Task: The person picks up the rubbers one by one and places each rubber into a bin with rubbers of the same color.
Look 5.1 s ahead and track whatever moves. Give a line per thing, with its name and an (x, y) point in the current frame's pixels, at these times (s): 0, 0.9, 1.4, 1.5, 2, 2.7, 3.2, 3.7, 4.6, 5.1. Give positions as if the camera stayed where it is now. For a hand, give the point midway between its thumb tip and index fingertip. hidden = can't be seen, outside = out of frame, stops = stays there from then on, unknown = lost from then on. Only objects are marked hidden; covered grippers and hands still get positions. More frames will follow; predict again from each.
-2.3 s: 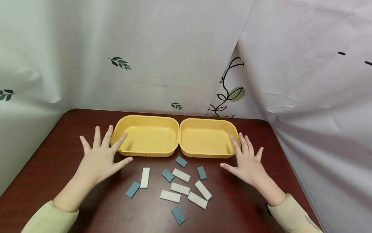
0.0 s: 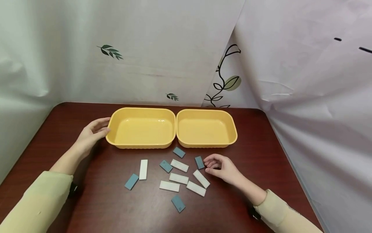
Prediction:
white rectangular eraser: (201, 179) (200, 179) (200, 179) (200, 179) (199, 179) (195, 172) (177, 160) (162, 143) (140, 130) (131, 128)
right hand: (203, 168) (199, 180) (200, 182) (200, 182) (199, 183) (192, 174) (176, 161) (159, 143) (135, 129) (126, 127)

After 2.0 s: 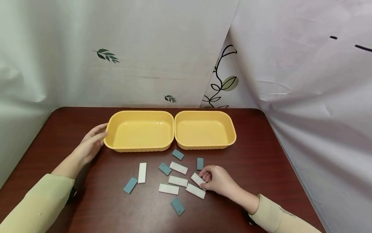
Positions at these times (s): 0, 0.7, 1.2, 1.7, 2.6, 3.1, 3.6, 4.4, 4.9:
white rectangular eraser: (199, 181) (194, 174) (176, 162) (161, 145) (138, 133) (129, 131) (126, 131) (126, 134) (125, 135)
right hand: (199, 185) (192, 176) (175, 163) (158, 146) (133, 132) (125, 131) (122, 131) (122, 134) (122, 136)

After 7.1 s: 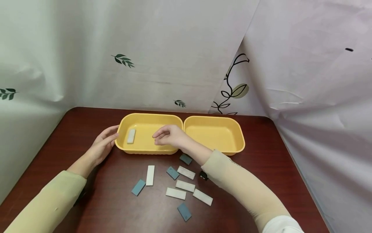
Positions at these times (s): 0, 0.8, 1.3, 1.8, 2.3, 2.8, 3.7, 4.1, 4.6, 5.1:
white rectangular eraser: (203, 197) (203, 197) (203, 197) (203, 197) (203, 195) (202, 196) (200, 194) (193, 185) (183, 170) (170, 157)
right hand: (151, 142) (177, 161) (189, 176) (196, 192) (199, 198) (199, 199) (198, 196) (190, 186) (177, 169) (167, 156)

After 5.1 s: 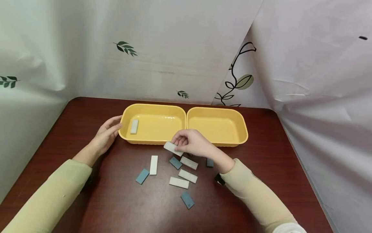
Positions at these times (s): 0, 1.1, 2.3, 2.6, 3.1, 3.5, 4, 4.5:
white rectangular eraser: (173, 149) (156, 130) (147, 126) (144, 125) (143, 125) (144, 126) stops
right hand: (170, 148) (152, 128) (143, 124) (140, 124) (140, 124) (141, 125) stops

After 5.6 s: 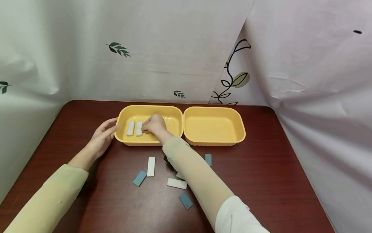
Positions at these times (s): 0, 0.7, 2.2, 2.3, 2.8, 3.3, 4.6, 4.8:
right hand: (137, 128) (137, 128) (149, 128) (150, 130) (156, 138) (164, 147) (183, 161) (183, 162)

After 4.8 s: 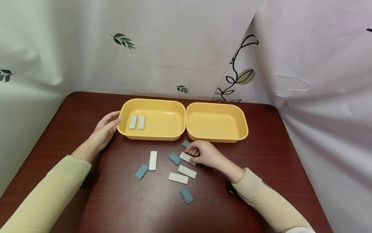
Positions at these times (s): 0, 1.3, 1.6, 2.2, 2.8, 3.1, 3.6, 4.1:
white rectangular eraser: (188, 158) (188, 158) (188, 159) (187, 161) (186, 158) (183, 157) (174, 148) (165, 135)
right hand: (185, 158) (185, 160) (184, 160) (183, 162) (181, 159) (179, 156) (170, 146) (161, 133)

